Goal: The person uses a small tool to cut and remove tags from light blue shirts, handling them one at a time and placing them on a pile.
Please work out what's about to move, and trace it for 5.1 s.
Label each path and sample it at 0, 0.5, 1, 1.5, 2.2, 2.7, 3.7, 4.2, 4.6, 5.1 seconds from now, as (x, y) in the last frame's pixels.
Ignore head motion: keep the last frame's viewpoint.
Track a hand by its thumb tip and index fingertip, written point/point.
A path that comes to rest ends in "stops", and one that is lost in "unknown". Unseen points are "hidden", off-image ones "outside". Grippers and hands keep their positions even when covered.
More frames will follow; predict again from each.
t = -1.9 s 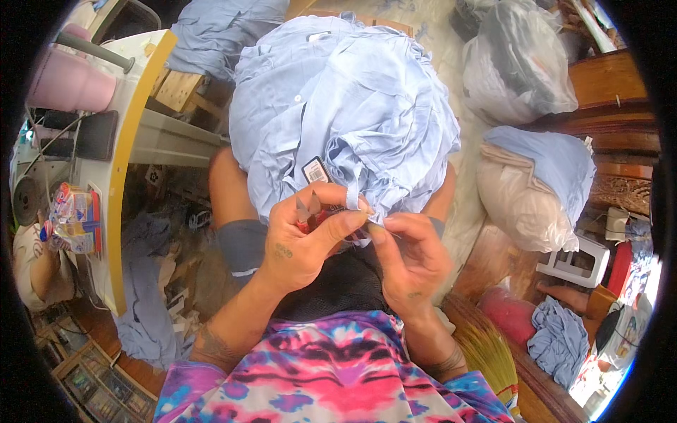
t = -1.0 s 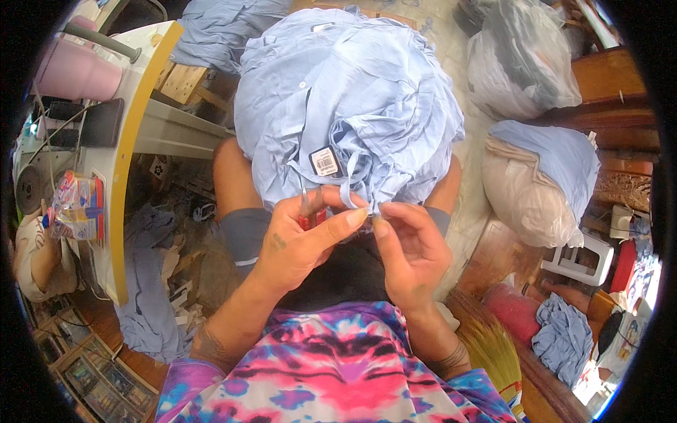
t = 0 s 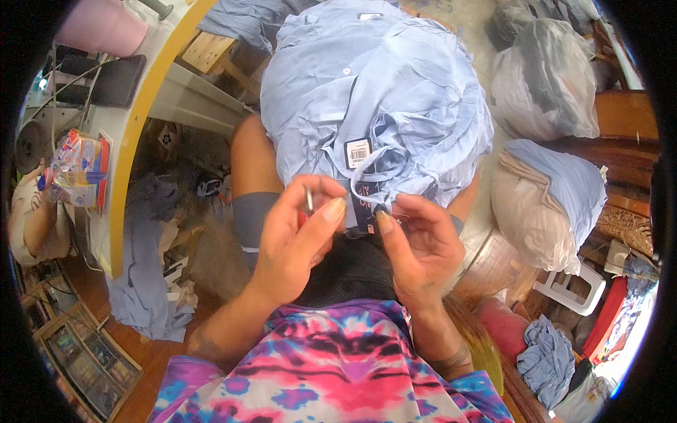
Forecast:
red-handled thread snips: (307, 207) (356, 230) (360, 229) (365, 224) (371, 222) (367, 218) (349, 212) (343, 204) (354, 203) (358, 188)
thin light blue fabric strip: (360, 185) (361, 183) (360, 185) (362, 183) (363, 182) (361, 179) (397, 201) (399, 200) (404, 200) (402, 208)
left hand: (333, 205)/(346, 195) (374, 243)/(373, 211) (373, 245)/(370, 219) (375, 237)/(374, 219) (369, 234)/(375, 220) (365, 227)/(368, 213) (389, 217)/(388, 211) (375, 210)/(376, 203) (396, 211)/(394, 210) (383, 192)/(385, 205)
right hand: (380, 222)/(399, 196) (387, 222)/(404, 202) (388, 224)/(400, 214) (391, 224)/(401, 214) (389, 225)/(396, 225) (392, 217)/(407, 228) (398, 228)/(420, 209) (414, 220)/(435, 212) (399, 227)/(426, 202) (414, 223)/(433, 211)

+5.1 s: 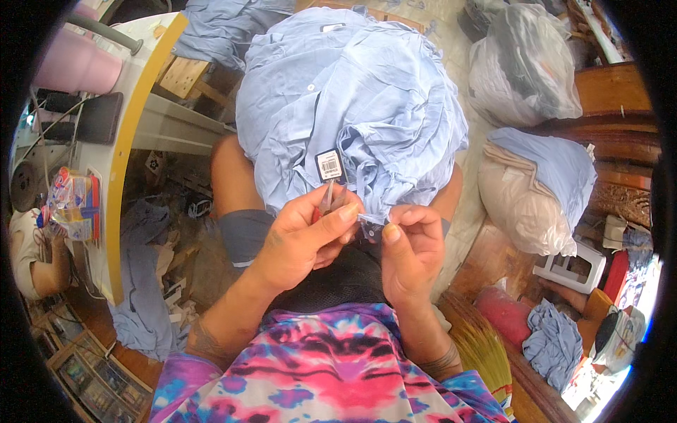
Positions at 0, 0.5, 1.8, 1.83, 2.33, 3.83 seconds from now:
red-handled thread snips: (327, 203) (339, 222) (264, 138) (264, 139) (242, 135) (171, 110)
light blue shirt: (368, 140) (367, 137) (363, 159) (363, 159) (360, 156) (362, 142)
thin light blue fabric strip: (372, 218) (384, 207) (338, 137) (338, 138) (328, 129) (385, 127)
left hand: (350, 205)/(356, 216) (379, 219)/(369, 220) (302, 125)/(299, 132) (302, 125)/(298, 131) (288, 114)/(282, 117) (186, 84)/(192, 119)
right hand: (386, 230)/(405, 216) (395, 216)/(419, 224) (410, 220)/(415, 209) (411, 217)/(415, 205) (419, 174)/(422, 168) (561, 127)/(551, 152)

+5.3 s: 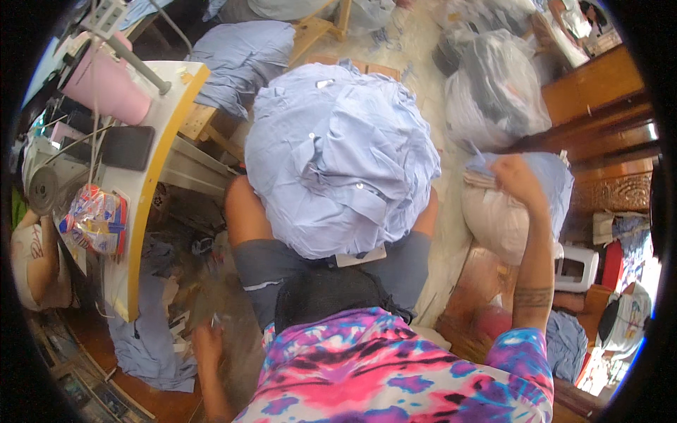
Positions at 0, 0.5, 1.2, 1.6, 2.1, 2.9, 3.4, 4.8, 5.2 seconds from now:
red-handled thread snips: (215, 321) hidden hidden hidden hidden (64, 244) hidden (136, 251) outside
light blue shirt: (344, 180) (344, 180) (344, 180) (344, 180) (344, 180) (344, 180) (344, 180) (321, 214) (235, 366)
navy hang tag with barcode: (361, 256) (373, 251) (371, 246) (371, 248) (207, 293) (68, 230) (74, 242) stops
left hand: (219, 326)/(211, 325) (375, 255)/(371, 243) (356, 258)/(353, 248) (357, 256)/(356, 247) (182, 319)/(180, 302) (68, 239)/(65, 240) (69, 242)/(70, 242) (164, 224)/(167, 222) (173, 422)/(165, 413)
right hand: (491, 168)/(499, 181) (399, 232)/(411, 216) (407, 231)/(408, 235) (399, 240)/(405, 226) (406, 226)/(413, 200) (411, 224)/(421, 214) (415, 218)/(427, 212) (453, 186)/(454, 176) (533, 140)/(498, 82)

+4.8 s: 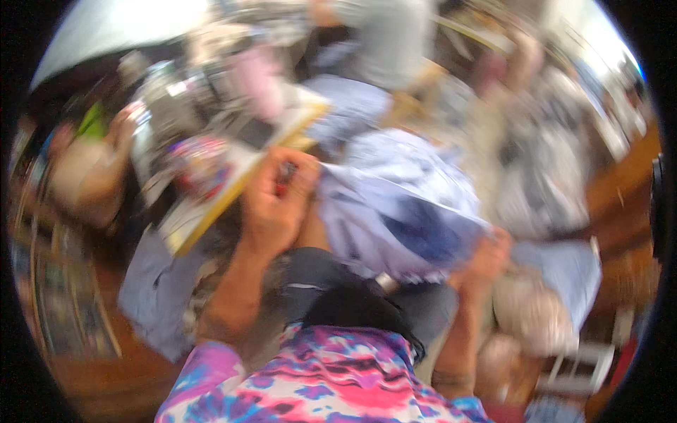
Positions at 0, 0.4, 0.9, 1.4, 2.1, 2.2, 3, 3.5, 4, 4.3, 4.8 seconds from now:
red-handled thread snips: (284, 178) (174, 340) hidden hidden hidden hidden hidden hidden (393, 99) (388, 139) (394, 129)
light blue shirt: (397, 227) (318, 278) (461, 150) (98, 300) (131, 293) (135, 299) (168, 272) stops
light blue shirt: hidden hidden hidden hidden hidden hidden (394, 225) (394, 225) (436, 174) (441, 188) (469, 173)
left hand: (319, 171)/(317, 173) (190, 320)/(186, 311) (371, 83)/(363, 89) (65, 332)/(54, 301) (53, 265)/(58, 264) (70, 263)/(75, 263) (140, 233)/(143, 231) (246, 230)/(245, 234) (417, 97)/(412, 97) (406, 140)/(399, 136) (414, 133)/(414, 126)
right hand: (489, 240)/(491, 234) (497, 149)/(495, 139) unknown

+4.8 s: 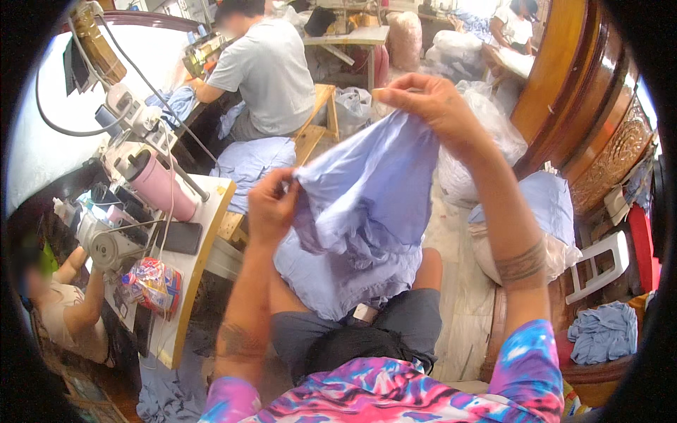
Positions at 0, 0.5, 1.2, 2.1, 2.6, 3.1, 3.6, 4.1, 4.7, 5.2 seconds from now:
red-handled thread snips: (281, 188) hidden hidden (217, 148) (156, 186) (296, 241) (309, 249) (311, 285) (326, 297) (304, 293)
light blue shirt: (365, 190) (392, 121) (358, 257) (419, 218) (357, 266) (341, 258) (336, 248) (331, 251) (331, 261) (333, 262)
left hand: (299, 182)/(298, 176) (172, 66)/(177, 57) (308, 242)/(307, 236) (189, 85)/(211, 67) (189, 144)/(195, 144) (315, 236)/(308, 227) (324, 246)/(323, 244) (329, 276)/(328, 269) (336, 290)/(334, 278) (315, 285)/(314, 278)
right hand: (382, 92)/(384, 100) (587, 32)/(572, 24) (327, 296)/(345, 291) (599, 103)/(584, 104) (541, 120)/(530, 120) (385, 237)/(394, 216) (339, 262)/(338, 246) (348, 263)/(344, 263) (350, 286)/(345, 281) (353, 280)/(349, 277)

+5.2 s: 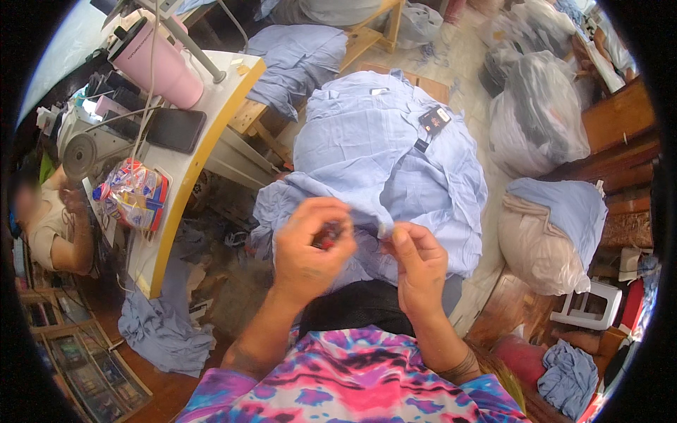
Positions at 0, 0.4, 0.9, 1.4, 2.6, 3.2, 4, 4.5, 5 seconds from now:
red-handled thread snips: (327, 236) (331, 243) (298, 251) (249, 279) hidden (379, 230) (383, 290) (381, 276) (383, 300)
light blue shirt: (376, 201) (373, 201) (367, 207) (367, 216) (360, 218) (389, 213) (392, 221) stops
left hand: (344, 228)/(346, 219) (360, 235)/(356, 226) (322, 239)/(322, 240) (269, 263)/(265, 254) (185, 274)/(168, 259) (396, 234)/(393, 225) (381, 275)/(399, 270) (409, 271)/(411, 255) (396, 274)/(409, 270)
right hand: (397, 234)/(390, 226) (384, 229)/(378, 222) (358, 241)/(355, 233) (399, 189)/(399, 183) (412, 230)/(414, 222) (423, 237)/(435, 221) (435, 240)/(413, 247) (434, 246)/(424, 253) (426, 259)/(411, 266)

